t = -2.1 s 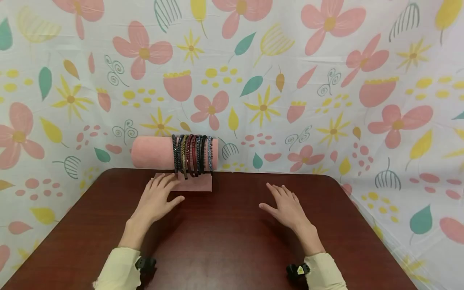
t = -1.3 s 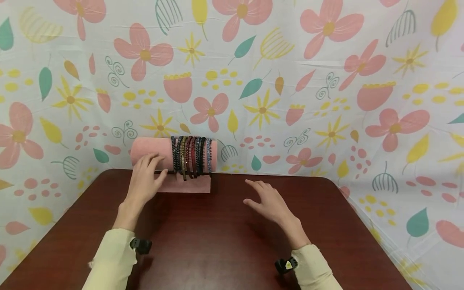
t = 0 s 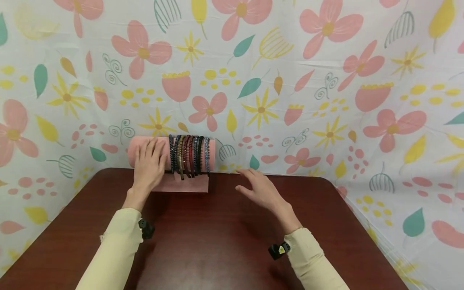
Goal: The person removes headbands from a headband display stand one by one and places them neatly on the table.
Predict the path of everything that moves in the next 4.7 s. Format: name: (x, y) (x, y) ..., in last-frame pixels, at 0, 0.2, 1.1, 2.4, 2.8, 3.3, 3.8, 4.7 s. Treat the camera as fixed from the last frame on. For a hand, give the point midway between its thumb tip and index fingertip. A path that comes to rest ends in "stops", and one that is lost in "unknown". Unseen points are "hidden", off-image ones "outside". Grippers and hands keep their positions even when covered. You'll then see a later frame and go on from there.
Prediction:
light blue beaded headband: (207, 153) (207, 153) (207, 153) (206, 153) (209, 151) (216, 151) (220, 150) (224, 162)
right hand: (244, 180) (241, 179) (222, 167) (213, 153) (217, 153) (221, 152) (227, 154) (229, 168)

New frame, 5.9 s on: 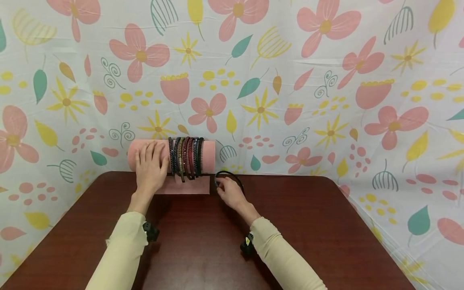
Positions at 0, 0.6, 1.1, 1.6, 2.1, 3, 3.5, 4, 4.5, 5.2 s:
light blue beaded headband: (220, 177) (216, 182) (215, 183) (213, 185) stops
right hand: (224, 183) (222, 189) (221, 191) (221, 187) (221, 183) (218, 172) (212, 163) (207, 160) stops

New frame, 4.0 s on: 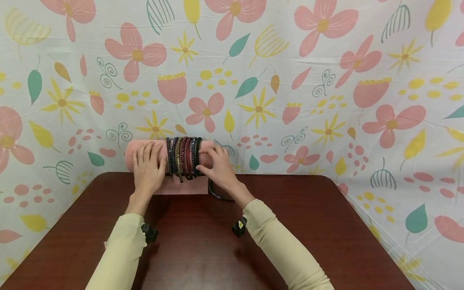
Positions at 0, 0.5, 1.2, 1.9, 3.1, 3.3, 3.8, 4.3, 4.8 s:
black beaded headband: (198, 155) (198, 155) (198, 156) (200, 157) (205, 157) (205, 156) (216, 157) (222, 159) (228, 162)
right hand: (206, 160) (200, 160) (203, 159) (207, 159) (209, 158) (209, 158) (219, 158) (227, 163) (234, 164)

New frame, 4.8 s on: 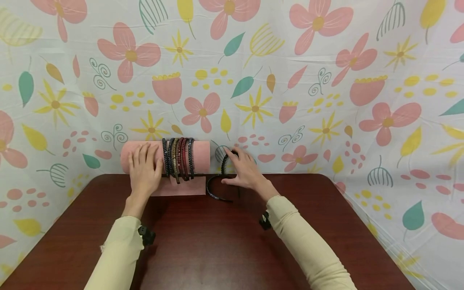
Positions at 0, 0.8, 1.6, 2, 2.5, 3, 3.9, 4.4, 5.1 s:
black beaded headband: (225, 162) (235, 169) (239, 175) (239, 179) (240, 182) (239, 184) (245, 187) stops
right hand: (231, 165) (244, 171) (250, 175) (251, 179) (249, 182) (249, 179) (236, 165) (227, 160) (211, 158)

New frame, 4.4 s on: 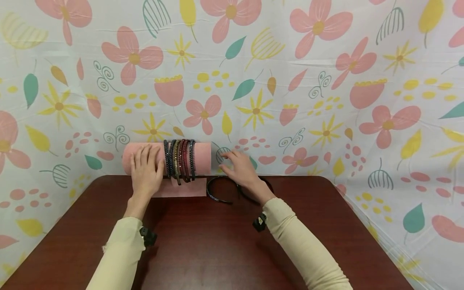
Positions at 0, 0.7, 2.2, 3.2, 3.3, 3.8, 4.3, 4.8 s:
dark blue-gray beaded headband: (192, 158) (192, 158) (198, 153) (222, 154) (224, 154) (239, 157) (250, 162) (264, 167)
right hand: (227, 161) (212, 160) (200, 159) (221, 158) (224, 159) (237, 163) (249, 167) (263, 172)

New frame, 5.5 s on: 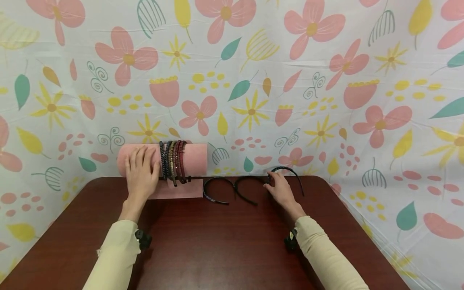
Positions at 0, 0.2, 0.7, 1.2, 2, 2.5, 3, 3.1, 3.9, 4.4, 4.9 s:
dark blue-gray beaded headband: (273, 173) (274, 176) (272, 182) stops
right hand: (274, 178) (276, 179) (279, 183) (278, 181) (258, 172) (244, 169) (229, 171) (225, 172) (201, 174) (194, 176) (191, 178)

